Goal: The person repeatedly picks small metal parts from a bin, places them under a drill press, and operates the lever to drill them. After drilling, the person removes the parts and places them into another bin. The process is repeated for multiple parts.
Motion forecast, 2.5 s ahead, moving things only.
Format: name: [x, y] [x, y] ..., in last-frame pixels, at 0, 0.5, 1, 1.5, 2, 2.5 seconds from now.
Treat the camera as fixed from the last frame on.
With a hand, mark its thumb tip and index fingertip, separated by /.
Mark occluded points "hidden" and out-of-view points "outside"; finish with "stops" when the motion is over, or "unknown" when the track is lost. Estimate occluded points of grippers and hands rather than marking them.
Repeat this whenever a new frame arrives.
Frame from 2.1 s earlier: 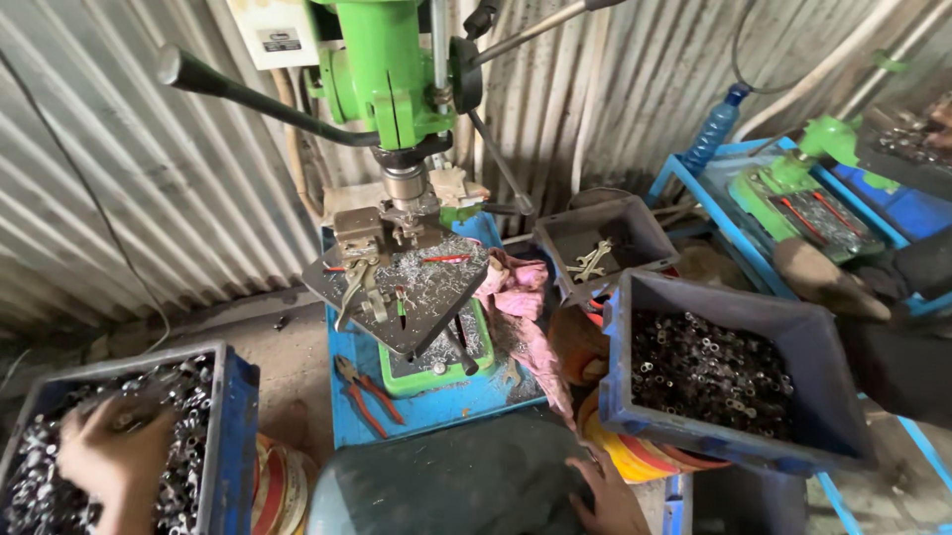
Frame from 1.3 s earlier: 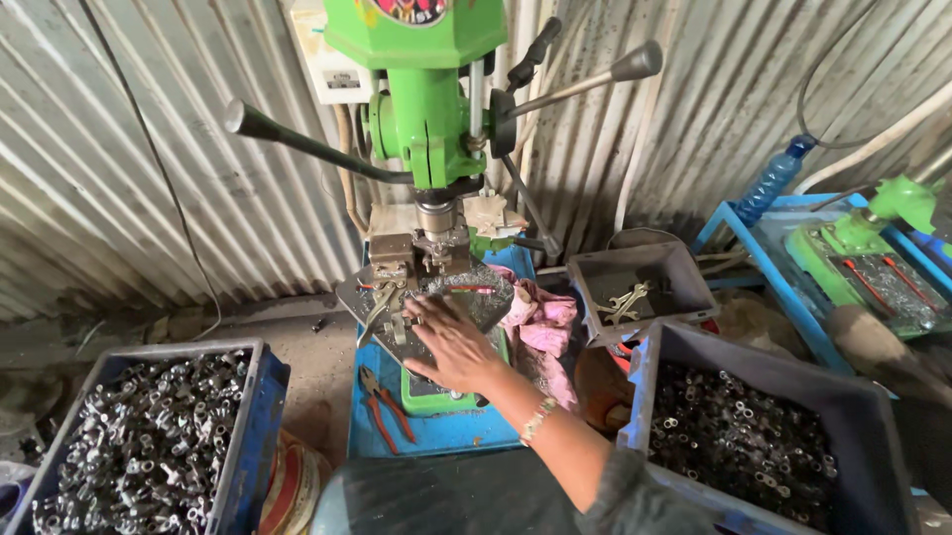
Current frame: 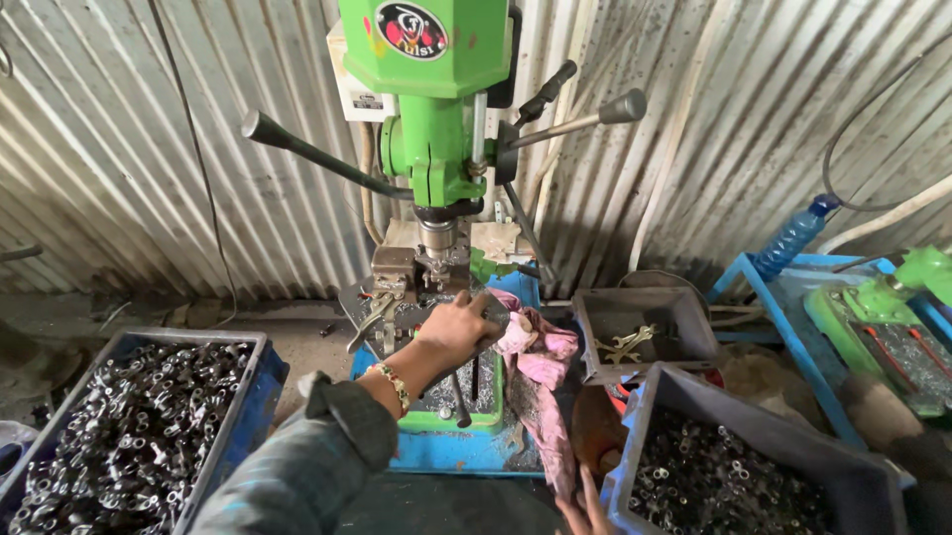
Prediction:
handful of small metal ring parts: [473, 312] [443, 305] [440, 305] [434, 307] [429, 323] [429, 323]
small metal ring part: hidden hidden hidden [502, 310] [473, 305] [437, 298]
left hand: [484, 343]/[491, 338] [463, 325]/[470, 307] [454, 321]/[453, 296] [469, 319]/[451, 292] [477, 362]/[471, 329] [409, 294]/[364, 270]
right hand: [551, 508]/[551, 477] [521, 442]/[523, 414] [478, 317]/[468, 293] [512, 318]/[516, 308] [483, 319]/[486, 301] [450, 307]/[455, 294]

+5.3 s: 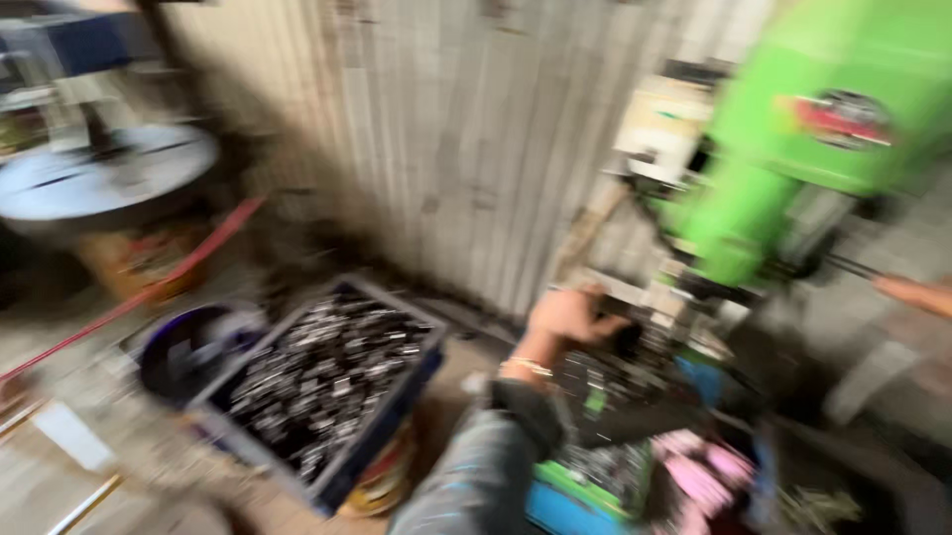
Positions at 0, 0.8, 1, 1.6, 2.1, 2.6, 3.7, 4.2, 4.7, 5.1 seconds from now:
drill press feed lever with knob: hidden [869, 302] [882, 312] [898, 322] [898, 327] [894, 327] [883, 334] [880, 337] stops

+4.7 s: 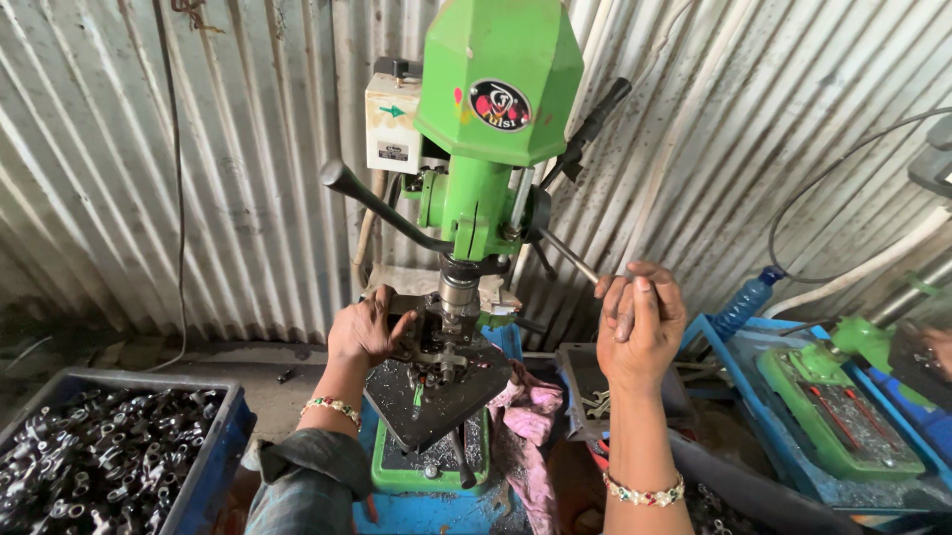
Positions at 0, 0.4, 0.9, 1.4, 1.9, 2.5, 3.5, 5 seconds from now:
drill press feed lever with knob: [583, 267] [588, 268] [615, 204] [611, 198] [616, 196] [611, 196] [612, 194] [590, 209]
metal jig clamp handle: [379, 306] [386, 311] [389, 373] [380, 372] [380, 372] [380, 372] [380, 372] hidden
small metal ring part: [449, 354] [449, 354] [453, 350] [456, 347] [459, 344] [496, 417] [532, 423] hidden
left hand: [414, 311]/[381, 298] [417, 311]/[388, 286] [386, 386]/[375, 386] [447, 348]/[481, 375] [419, 330]/[464, 323] [463, 395]/[520, 405] [480, 400]/[558, 407] [458, 381]/[451, 372]
right hand: [641, 280]/[630, 270] [653, 271]/[646, 262] [695, 146]/[678, 130] [667, 118]/[657, 109] [677, 118]/[666, 112] [684, 116]/[668, 115] [688, 117]/[672, 114] [637, 116]/[647, 101]

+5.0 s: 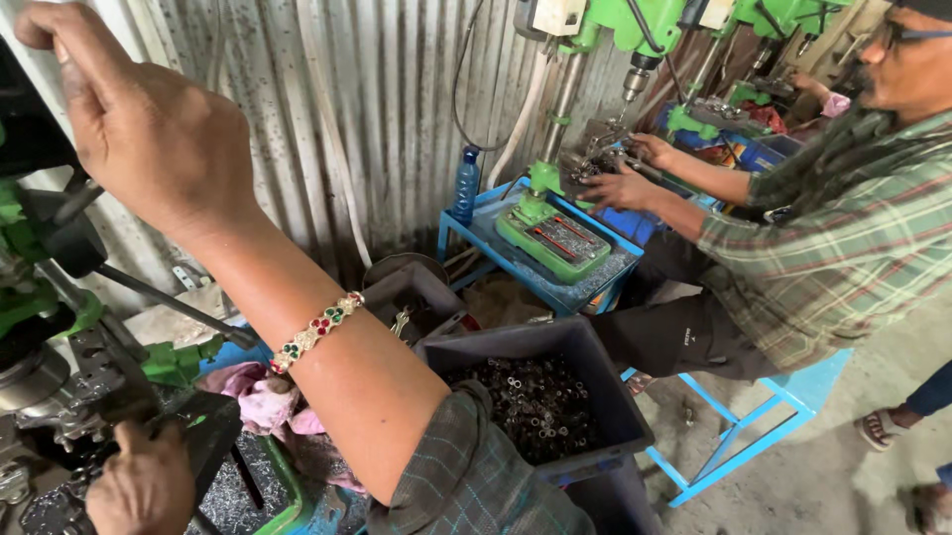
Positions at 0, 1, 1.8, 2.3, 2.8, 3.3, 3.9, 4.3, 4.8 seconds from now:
drill press feed lever with knob: [86, 196] [121, 167] [129, 161] [132, 160] [128, 162] [132, 177] [144, 228] [150, 233] [158, 236]
small metal ring part: hidden [92, 440] [63, 439] [98, 451] stops
left hand: [185, 443]/[173, 438] [123, 453]/[112, 432] [112, 445]/[98, 435] [97, 428]/[51, 432] outside outside stops
right hand: [54, 37]/[27, 8] [133, 22]/[101, 22] [145, 21]/[115, 19] [148, 18]/[119, 20] [147, 18]/[121, 26] [179, 63]/[145, 58] [222, 160]/[192, 161] [224, 176]/[199, 179] [221, 217]/[221, 216]

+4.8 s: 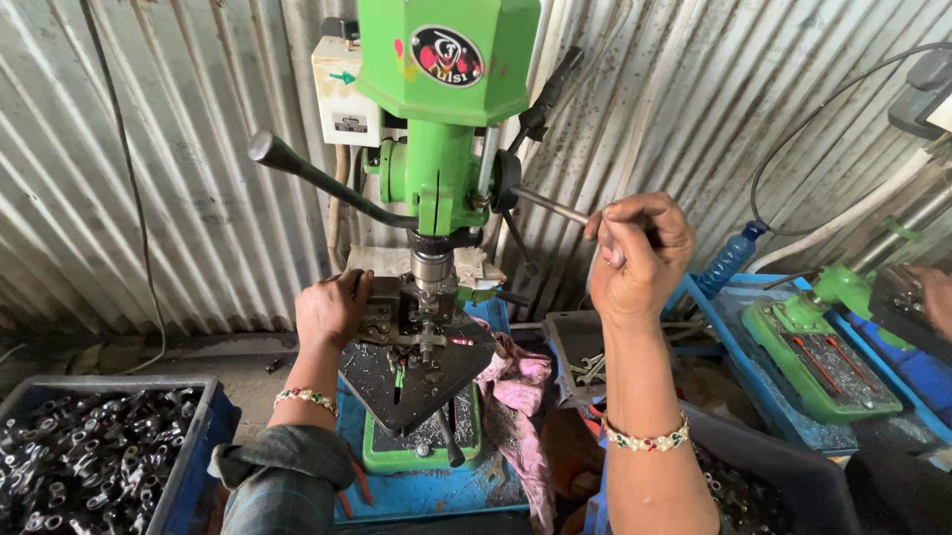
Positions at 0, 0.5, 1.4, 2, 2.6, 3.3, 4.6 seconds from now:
drill press feed lever with knob: [570, 214] [567, 216] [564, 223] [562, 223] [561, 226] stops
right hand: [615, 216]/[622, 217] [614, 225]/[620, 227] [611, 234]/[618, 237] [611, 238]/[618, 242] [610, 245]/[618, 247] [609, 246]/[616, 251] [604, 257]/[610, 257]

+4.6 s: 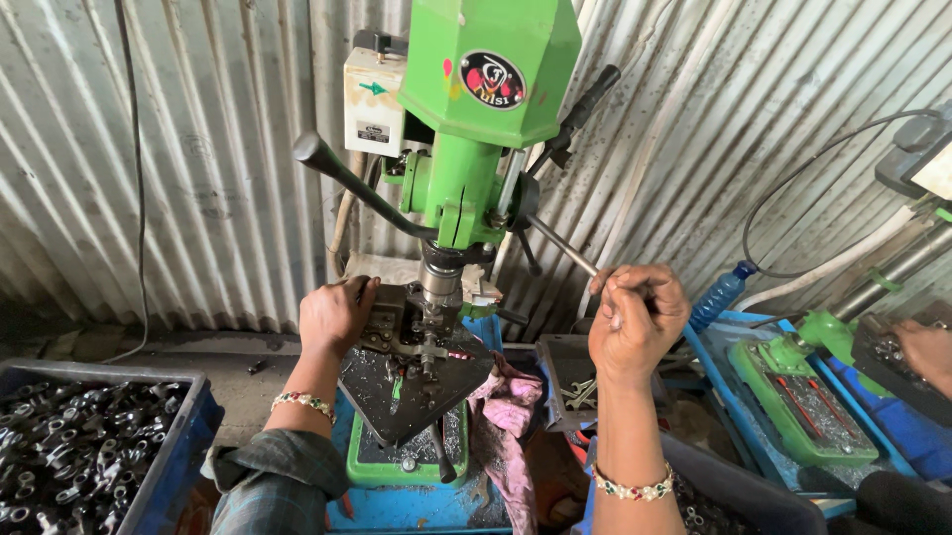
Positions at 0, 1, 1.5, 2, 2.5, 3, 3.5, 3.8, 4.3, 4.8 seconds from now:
drill press feed lever with knob: [576, 257] [594, 183] stops
metal jig clamp handle: [353, 291] [335, 313] [356, 368] stops
small metal ring part: [430, 348] hidden hidden [442, 331] [478, 384] [479, 404] [509, 423] [510, 444] hidden hidden
left hand: [377, 281]/[368, 285] [341, 306]/[337, 319] [421, 330]/[471, 345] [404, 327]/[448, 325] [440, 363]/[480, 380] [442, 377]/[487, 401] [466, 398]/[533, 397] [470, 413]/[519, 431] [469, 386]/[465, 404] [440, 375]/[435, 374]
right hand: [618, 286]/[626, 287] [654, 124]/[647, 113] [654, 129]/[644, 125] [658, 126]/[648, 122] stops

